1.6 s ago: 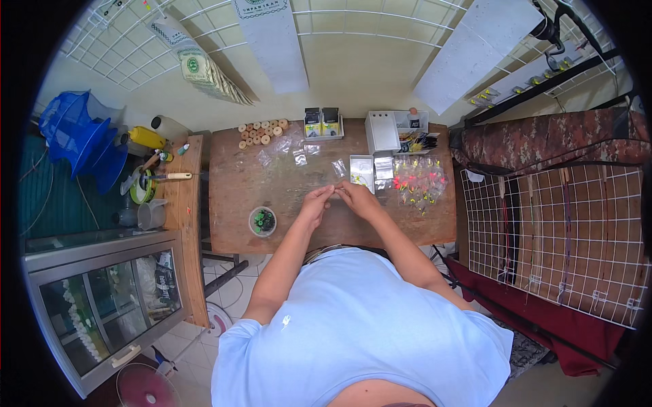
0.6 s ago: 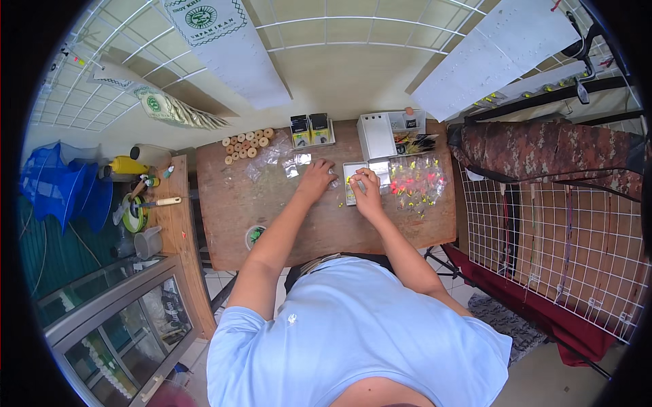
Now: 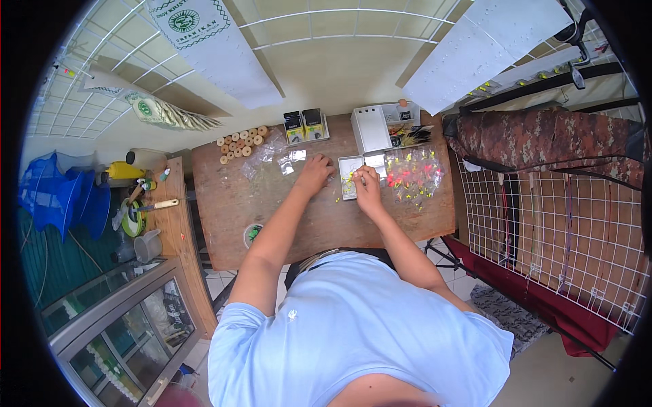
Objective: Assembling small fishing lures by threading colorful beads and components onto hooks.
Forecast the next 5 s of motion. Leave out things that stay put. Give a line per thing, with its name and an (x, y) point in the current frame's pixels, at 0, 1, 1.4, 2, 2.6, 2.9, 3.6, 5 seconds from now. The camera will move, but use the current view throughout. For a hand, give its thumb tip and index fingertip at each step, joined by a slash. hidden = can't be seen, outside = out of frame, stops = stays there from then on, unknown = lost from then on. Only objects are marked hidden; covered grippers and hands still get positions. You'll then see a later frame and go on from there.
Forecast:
small clear plastic bag: hidden (327, 199) (329, 209) (327, 206) (331, 209) (331, 210) (337, 211) (339, 211)
hook rig with yellow beads: (351, 177) (337, 196) (336, 202) (333, 201) (334, 206) (336, 205) hidden hidden
left hand: (327, 186)/(334, 174) (335, 204)/(330, 184) (337, 208)/(335, 189) (337, 206)/(326, 187) (341, 211)/(333, 197) (341, 211)/(336, 196) (347, 218)/(345, 200) (347, 216)/(343, 199)
right hand: (354, 175)/(353, 179) (342, 199)/(343, 194) (342, 203)/(345, 198) (345, 197)/(342, 190) (345, 202)/(344, 197) (345, 202)/(346, 192) (342, 205)/(342, 194) (344, 204)/(342, 196)

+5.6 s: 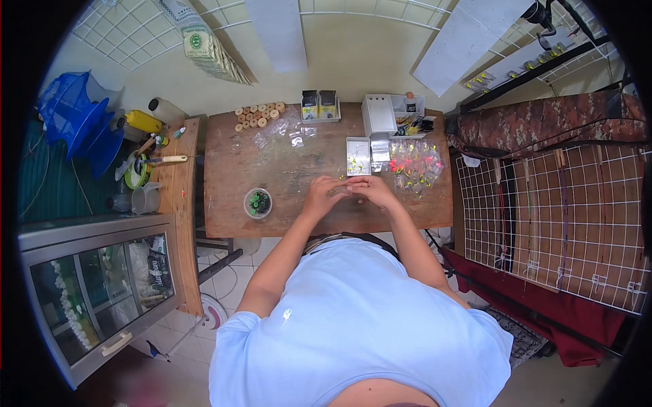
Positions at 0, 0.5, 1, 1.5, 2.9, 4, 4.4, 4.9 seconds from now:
small clear plastic bag: (341, 189) (349, 194) (349, 192) (351, 182) (351, 186) (345, 197) (347, 194) (352, 198)
left hand: (345, 195)/(345, 182) (352, 200)/(354, 185) (351, 199)/(353, 185) (355, 191)/(357, 178) (353, 194)/(355, 181) (348, 206)/(346, 192) (350, 200)/(351, 185) (355, 207)/(355, 193)
right hand: (351, 190)/(350, 183) (356, 191)/(355, 182) (358, 192)/(357, 184) (356, 184)/(356, 172) (359, 187)/(357, 179) (347, 199)/(345, 188) (351, 191)/(347, 186) (351, 198)/(351, 197)

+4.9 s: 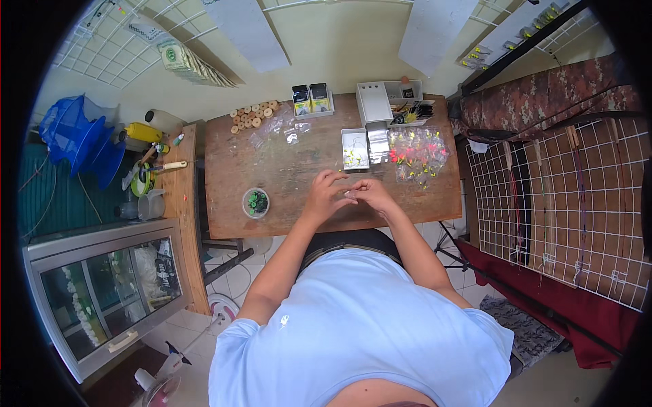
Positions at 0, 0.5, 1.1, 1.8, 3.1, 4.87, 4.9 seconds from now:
small clear plastic bag: (348, 193) (347, 190) (346, 187) (351, 178) (353, 187) (428, 178) (428, 178)
hook rig with yellow beads: hidden hidden hidden (352, 182) (353, 192) (430, 183) (430, 183)
left hand: (351, 202)/(350, 187) (348, 201)/(349, 187) (341, 187)/(341, 186) (342, 175)/(340, 170) (345, 181)/(345, 178) (416, 179)/(412, 173) (416, 180)/(412, 174)
right hand: (348, 193)/(349, 191) (344, 193)/(339, 188) (349, 184)/(349, 183) (352, 171)/(351, 166) (354, 178)/(355, 170) (428, 182)/(430, 182) (427, 182)/(429, 182)

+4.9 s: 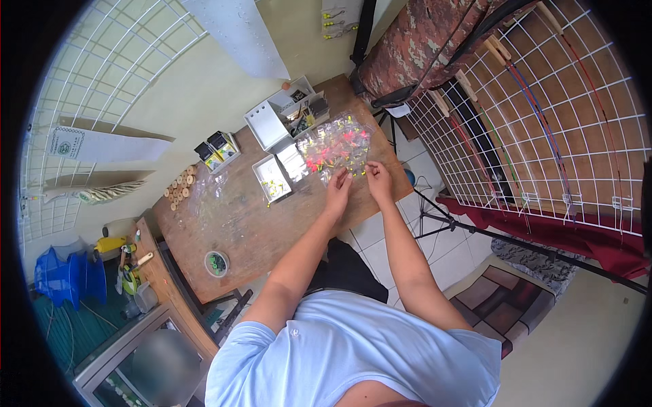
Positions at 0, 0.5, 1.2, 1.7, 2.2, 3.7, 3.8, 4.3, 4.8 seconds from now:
small clear plastic bag: (220, 179) (220, 179) (220, 179) (220, 179) (221, 180) (273, 215) (274, 211) (270, 215) (258, 217)
left hand: (349, 175)/(346, 168) (344, 186)/(339, 177) (266, 212)/(267, 208) (242, 204)/(244, 199) (232, 209)/(235, 204) (273, 209)/(277, 208) (273, 205)/(279, 202) (271, 209)/(271, 208) (261, 214)/(260, 209)
right hand: (366, 168)/(369, 167) (362, 167)/(372, 165) (279, 223)/(277, 214) (245, 172)/(247, 168) (241, 172)/(244, 170) (283, 204)/(282, 201) (285, 200)/(286, 197) (277, 207)/(277, 204) (264, 206)/(263, 203)

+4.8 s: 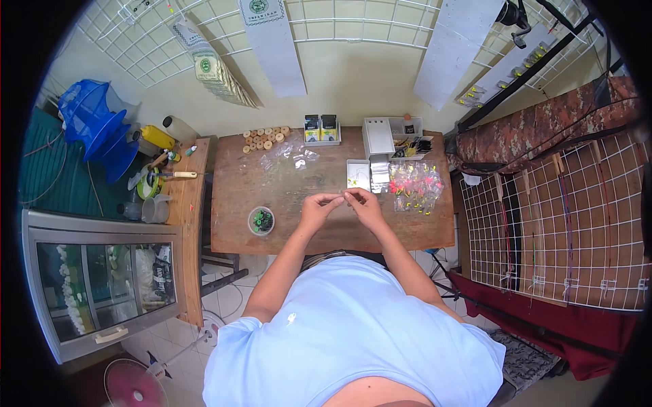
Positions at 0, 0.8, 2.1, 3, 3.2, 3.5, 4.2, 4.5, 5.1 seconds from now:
small clear plastic bag: (343, 199) (337, 198) (336, 206) (329, 212) (317, 216) stops
hook rig with yellow beads: (341, 199) (341, 199) (341, 199) (341, 199) (341, 199) (341, 200) (342, 197) (347, 196) (356, 195)
left hand: (342, 200)/(339, 196) (334, 196)/(333, 193) (333, 216)/(328, 199) (337, 219)/(332, 207) (329, 219)/(323, 209) (320, 220)/(315, 210) (320, 224)/(317, 212) (324, 224)/(322, 211) (361, 205)/(359, 199)
right hand: (346, 195)/(344, 193) (341, 191)/(339, 192) (346, 206)/(347, 196) (354, 207)/(353, 204) (348, 205)/(349, 202) (344, 203)/(350, 204) (346, 198)/(350, 201) (351, 197)/(351, 199) (360, 197)/(359, 195)

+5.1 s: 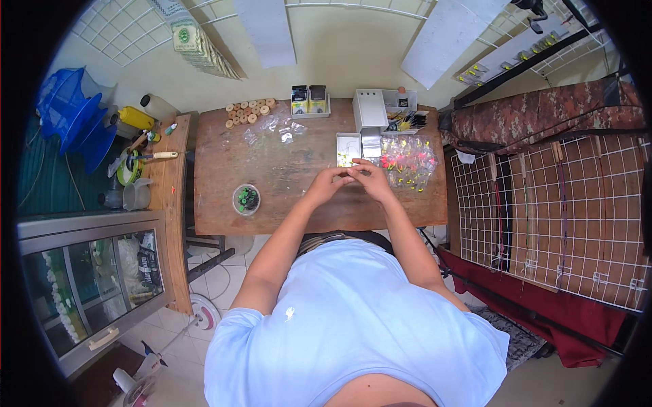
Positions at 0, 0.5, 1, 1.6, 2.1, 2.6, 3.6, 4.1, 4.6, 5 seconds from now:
left hand: (350, 181)/(349, 174) (349, 176)/(354, 184) (343, 171)/(342, 179) (336, 169)/(335, 175) (345, 176)/(344, 177) (345, 181)/(344, 182) (347, 178)/(347, 174) (337, 181)/(336, 178) (327, 172)/(324, 168) (324, 172)/(323, 169)
right hand: (349, 172)/(348, 170) (364, 166)/(361, 168) (362, 164)/(356, 168) (349, 173)/(341, 182) (350, 170)/(344, 171) (356, 169)/(351, 167) (349, 180)/(351, 177) (349, 187)/(354, 184) (355, 172)/(357, 170) (339, 158)/(341, 157)

